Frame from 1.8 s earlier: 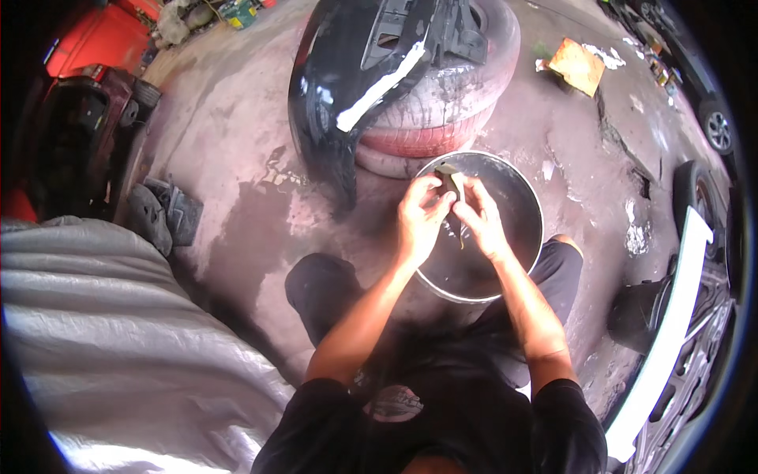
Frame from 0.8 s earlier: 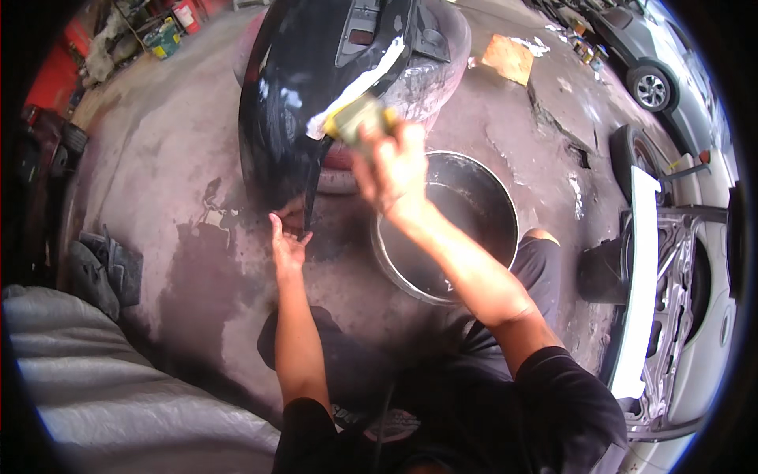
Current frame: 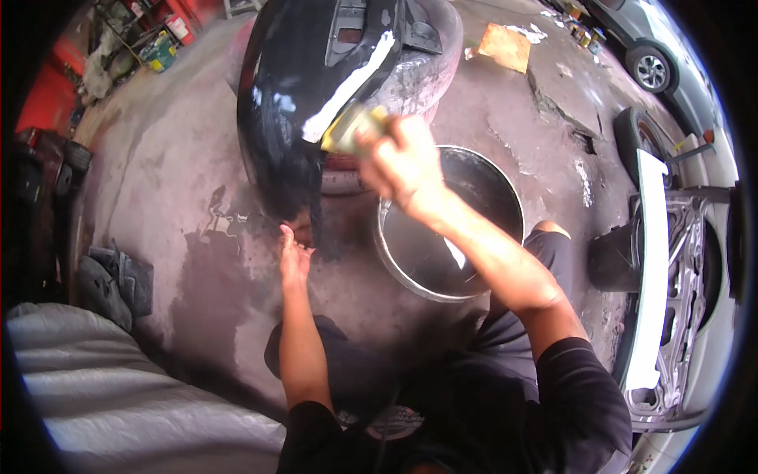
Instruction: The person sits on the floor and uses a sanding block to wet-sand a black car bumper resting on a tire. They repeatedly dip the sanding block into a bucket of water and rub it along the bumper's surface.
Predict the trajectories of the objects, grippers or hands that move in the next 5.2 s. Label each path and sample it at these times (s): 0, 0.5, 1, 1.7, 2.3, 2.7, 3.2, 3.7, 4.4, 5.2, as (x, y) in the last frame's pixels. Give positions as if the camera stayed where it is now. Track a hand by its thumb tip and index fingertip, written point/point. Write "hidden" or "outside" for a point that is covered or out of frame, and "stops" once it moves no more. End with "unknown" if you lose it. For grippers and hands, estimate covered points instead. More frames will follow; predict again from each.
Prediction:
yellow sanding block wrapped in grey sandpaper: (355, 130) (353, 114) (394, 86) (388, 63) (404, 38) (392, 70) (407, 37) (400, 54) (412, 32) (385, 79)
right hand: (360, 151)/(370, 131) (355, 140)/(362, 117) (390, 110)/(400, 81) (391, 107)/(380, 81) (402, 72)/(403, 36) (393, 102)/(395, 68) (405, 70)/(411, 40) (405, 85)/(405, 52) (407, 63)/(416, 28) (396, 111)/(392, 77)

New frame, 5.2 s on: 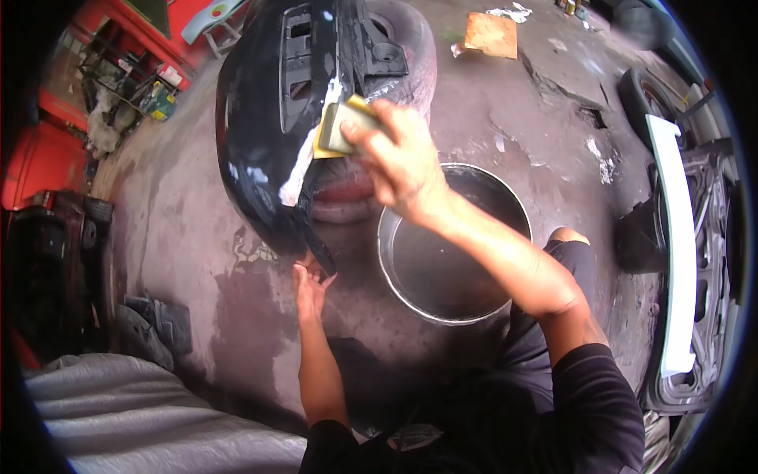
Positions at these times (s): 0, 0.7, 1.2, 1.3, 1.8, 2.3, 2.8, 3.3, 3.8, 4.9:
yellow sanding block wrapped in grey sandpaper: (348, 128) (358, 101) (352, 110) (353, 97) (352, 107) (365, 72) (343, 116) (352, 75) (350, 66) (370, 50)
left hand: (293, 265)/(305, 254) (295, 264)/(306, 252) (293, 264)/(304, 254) (295, 265)/(306, 254) (295, 264)/(304, 254) (297, 262)/(307, 253) (295, 265)/(306, 257) (303, 260)/(308, 256) stops
right hand: (369, 155)/(352, 127) (366, 134)/(365, 102) (359, 144)/(358, 109) (360, 128)/(360, 95) (368, 139)/(355, 107) (366, 111)/(368, 74) (381, 143)/(331, 116) (389, 89)/(343, 79) (393, 79)/(348, 68) (401, 59)/(368, 52)

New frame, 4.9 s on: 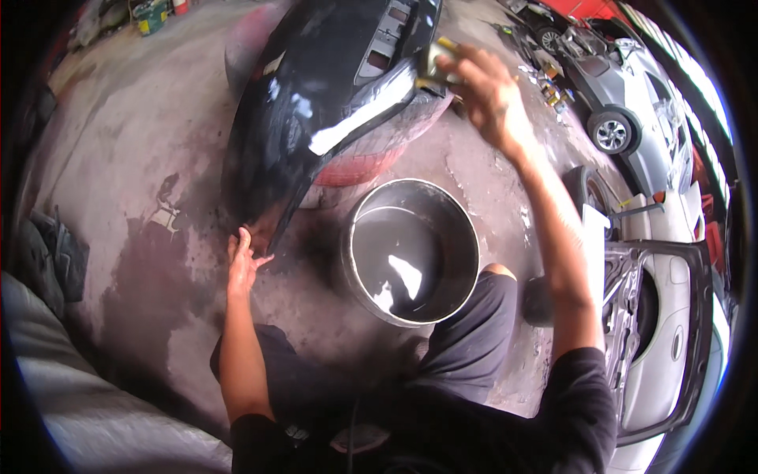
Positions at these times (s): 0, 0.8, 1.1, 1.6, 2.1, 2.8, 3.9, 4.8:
yellow sanding block wrapped in grey sandpaper: (441, 64) (335, 140) (367, 115) (328, 150) (386, 97) (372, 101) (343, 125) (344, 134)
right hand: (456, 84)/(441, 64) (357, 169)/(329, 147) (392, 147)/(366, 121) (361, 177)/(331, 155) (412, 125)/(383, 98) (405, 129)/(373, 104) (373, 158)/(347, 135) (369, 171)/(346, 143)

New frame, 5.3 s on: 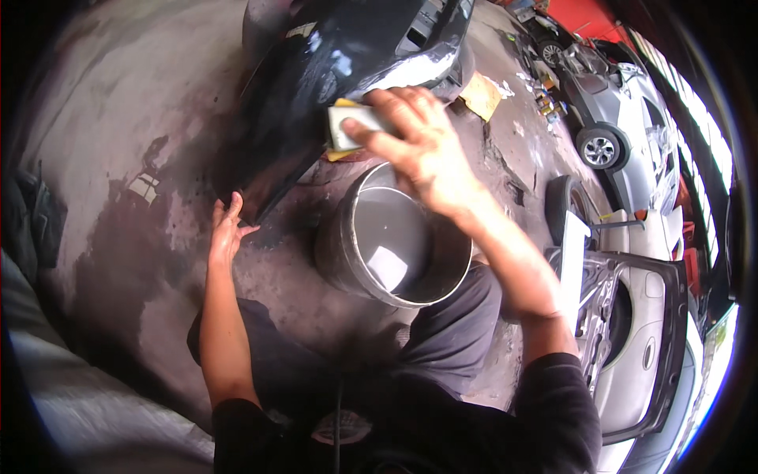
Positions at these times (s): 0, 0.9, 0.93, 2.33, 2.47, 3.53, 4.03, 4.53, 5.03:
yellow sanding block wrapped in grey sandpaper: (356, 127) (435, 73) (406, 83) (391, 92) (337, 126) (328, 141) (353, 124) (415, 81) (330, 134)
right hand: (382, 154)/(354, 127) (446, 105)/(433, 76) (430, 113)/(414, 86) (404, 127)/(381, 100) (367, 153)/(337, 130) (368, 168)/(341, 138) (378, 165)/(366, 127) (421, 121)/(399, 91) (366, 164)/(337, 131)

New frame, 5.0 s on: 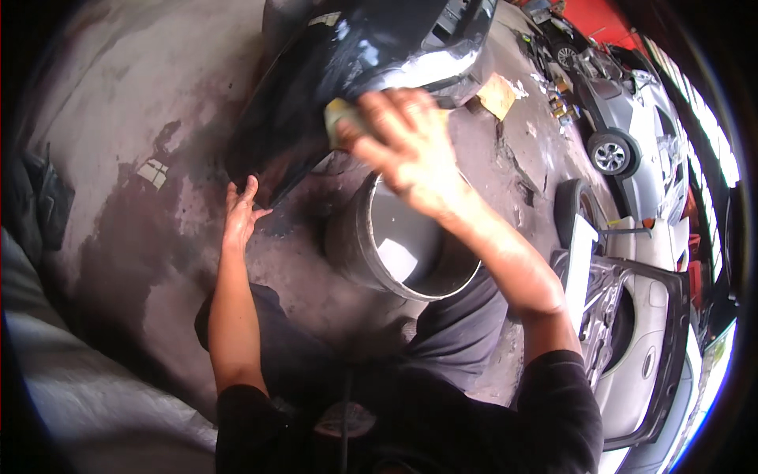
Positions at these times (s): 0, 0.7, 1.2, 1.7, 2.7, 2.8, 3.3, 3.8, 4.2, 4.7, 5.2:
yellow sanding block wrapped in grey sandpaper: (347, 122) (417, 219) (421, 213) (387, 224) (415, 97) (421, 65) (438, 39) (400, 76) (399, 78) (437, 52) (440, 47)
left hand: (252, 175)/(233, 184) (424, 127)/(390, 69) (408, 141)/(395, 88) (388, 236)/(380, 233) (415, 127)/(413, 88) (413, 95)/(423, 58) (419, 63)/(434, 40) (394, 96)/(411, 71) (396, 97)/(410, 71) (417, 76)/(433, 55) (425, 71)/(438, 48)
right hand: (382, 154)/(355, 119) (421, 237)/(419, 215) (421, 228)/(424, 208) (390, 218)/(392, 211) (392, 186)/(382, 167) (409, 146)/(395, 120) (425, 82)/(414, 68) (423, 86)/(416, 73) stops

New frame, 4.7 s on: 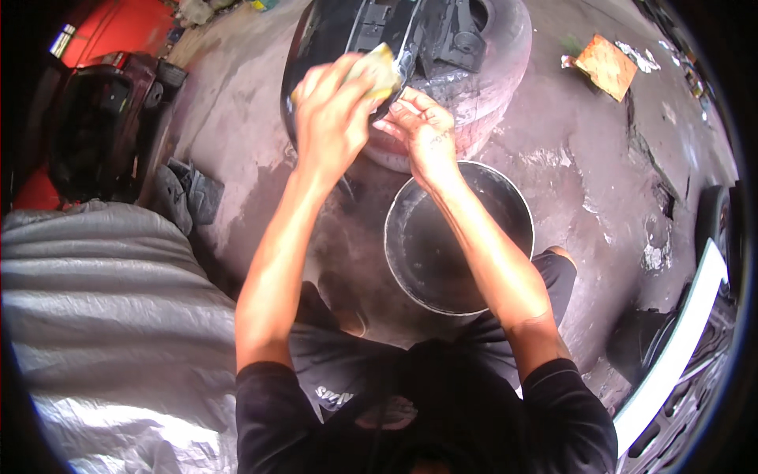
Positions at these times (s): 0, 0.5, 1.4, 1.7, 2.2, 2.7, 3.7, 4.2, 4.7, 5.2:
yellow sanding block wrapped in grey sandpaper: (374, 72) (375, 66) (366, 85) (366, 99) (386, 65) (386, 57) (396, 56) (383, 68) (347, 120) (350, 97)
left hand: (365, 104)/(363, 82) (371, 97)/(369, 71) (370, 107)/(367, 85) (369, 115)/(369, 92) (378, 97)/(376, 72) (383, 86)/(380, 62) (390, 87)/(387, 63) (378, 99)/(374, 75) (354, 134)/(348, 113) (354, 121)/(347, 99)
right hand: (393, 104)/(385, 94) (396, 102)/(387, 92) (389, 109)/(381, 92) (392, 109)/(383, 90) (392, 112)/(383, 90) stops

